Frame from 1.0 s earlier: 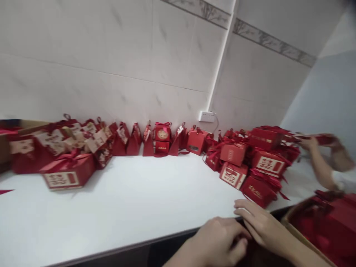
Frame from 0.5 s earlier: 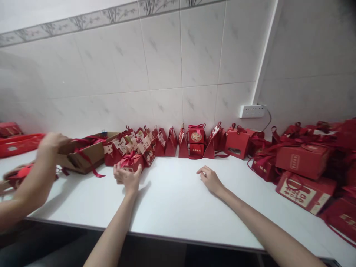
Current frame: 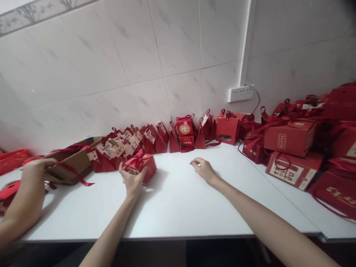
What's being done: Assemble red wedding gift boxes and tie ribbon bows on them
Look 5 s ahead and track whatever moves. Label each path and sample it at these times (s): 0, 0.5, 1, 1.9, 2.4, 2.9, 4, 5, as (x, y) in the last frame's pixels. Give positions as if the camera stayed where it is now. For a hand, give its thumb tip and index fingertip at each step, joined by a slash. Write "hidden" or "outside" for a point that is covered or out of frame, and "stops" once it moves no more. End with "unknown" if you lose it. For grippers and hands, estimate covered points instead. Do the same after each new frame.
red double-happiness gift box with bow: (141, 168) (199, 163) (196, 167) (191, 164) (194, 169) (198, 174) (198, 177) (200, 178)
left hand: (144, 166)/(121, 162) (179, 155)/(184, 153) (185, 158)/(184, 153) (189, 154)/(187, 153) unknown
right hand: (192, 163)/(190, 165) (206, 147)/(202, 143) (208, 167)/(194, 152) (196, 148)/(194, 150) unknown

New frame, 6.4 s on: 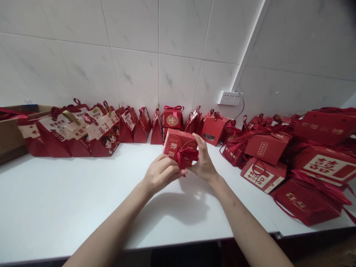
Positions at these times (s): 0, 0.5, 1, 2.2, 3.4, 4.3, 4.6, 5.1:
red double-happiness gift box with bow: (181, 149) (180, 151) (192, 142) outside outside hidden hidden hidden
red double-happiness gift box with bow: (267, 147) (267, 147) (267, 147) (267, 147) (267, 147) (261, 142) (245, 140) (176, 156)
left hand: (185, 171)/(180, 173) (151, 141)/(149, 148) (159, 149)/(156, 156) outside (228, 212)/(227, 205) (215, 210)/(219, 205) (195, 170)/(196, 166) (168, 151)/(164, 139)
right hand: (181, 160)/(195, 135) (189, 156)/(190, 136) (202, 139)/(183, 143) outside outside (263, 144)/(282, 127) (242, 151)/(261, 121) (179, 172)/(187, 143)

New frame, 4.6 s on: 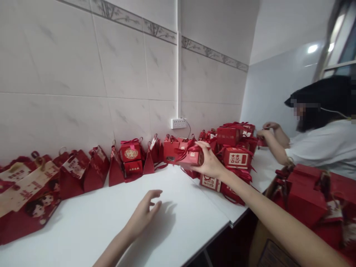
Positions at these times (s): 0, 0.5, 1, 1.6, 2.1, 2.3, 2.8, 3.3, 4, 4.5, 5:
red double-happiness gift box with bow: (190, 157) (139, 192) (148, 196) (148, 195) (148, 194) (148, 195) (144, 192) (144, 194) (144, 192) (149, 184) (155, 179)
left hand: (159, 199)/(161, 194) (128, 190)/(124, 177) (144, 202)/(136, 187) (143, 200)/(138, 201) (140, 195)/(137, 199) (140, 194)/(137, 198) (135, 190)/(133, 195) (135, 192)/(133, 197) (142, 201)/(143, 200) (116, 191)/(117, 197) (126, 191)/(123, 198)
right hand: (190, 167)/(194, 142) (144, 209)/(146, 175) (151, 188)/(156, 188) (155, 183)/(156, 189) (154, 188)/(160, 187) (155, 187)/(159, 188) (154, 194)/(160, 195) (153, 204)/(153, 180) (151, 206)/(150, 174) (161, 173)/(154, 182) (164, 171)/(153, 177)

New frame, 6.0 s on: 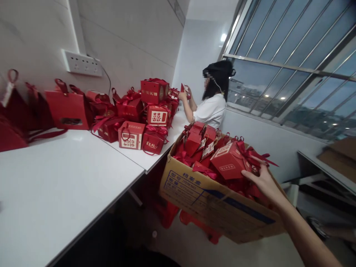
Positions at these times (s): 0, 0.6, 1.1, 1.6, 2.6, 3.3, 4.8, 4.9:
red double-happiness gift box with bow: (230, 162) (238, 186) hidden hidden hidden hidden hidden hidden
dark red gold-lettered gift box with bow: (154, 90) (154, 90) (154, 90) (154, 90) (153, 95) (111, 100) (4, 225) outside
right hand: (241, 169)/(246, 156) (221, 179)/(221, 172) (190, 168)/(193, 177) (153, 121)/(158, 112) (139, 94)/(147, 85) (109, 102)/(110, 100) outside/(12, 173) outside/(12, 176)

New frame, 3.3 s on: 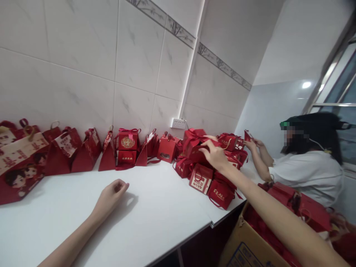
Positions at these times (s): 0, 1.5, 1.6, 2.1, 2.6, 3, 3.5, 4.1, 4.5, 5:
dark red gold-lettered gift box with bow: (199, 146) (143, 207) (142, 209) (147, 207) (147, 207) (144, 204) (137, 204) (140, 202) (137, 196) (137, 196)
left hand: (129, 183)/(124, 192) (129, 184)/(122, 196) (127, 183)/(120, 196) (127, 178)/(127, 178) (135, 191)/(134, 182) (131, 182)/(126, 188) (129, 178)/(127, 183) (132, 181)/(129, 184) (128, 177)/(123, 184) (127, 179)/(121, 187)
right hand: (200, 149)/(200, 147) (149, 171)/(152, 178) (148, 172)/(152, 180) (151, 170)/(149, 179) (152, 169)/(153, 180) (147, 175)/(160, 185) (144, 189)/(157, 194) (144, 183)/(154, 188) (146, 177)/(153, 183) (146, 179)/(151, 188)

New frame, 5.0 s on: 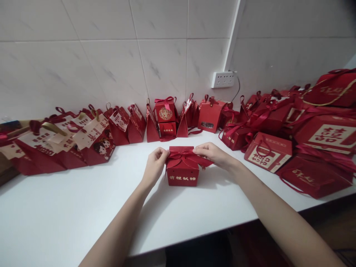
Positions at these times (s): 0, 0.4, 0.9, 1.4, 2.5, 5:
dark red gold-lettered gift box with bow: (183, 167) (185, 164) (185, 163) (183, 163) (182, 147) hidden
left hand: (170, 150)/(166, 158) (170, 150)/(167, 158) (171, 150)/(167, 158) (169, 149)/(165, 158) (185, 174)/(194, 173) unknown
right hand: (190, 152)/(197, 160) (193, 149)/(197, 154) (193, 146)/(198, 152) (189, 171)/(186, 138) (183, 162)/(198, 133) unknown

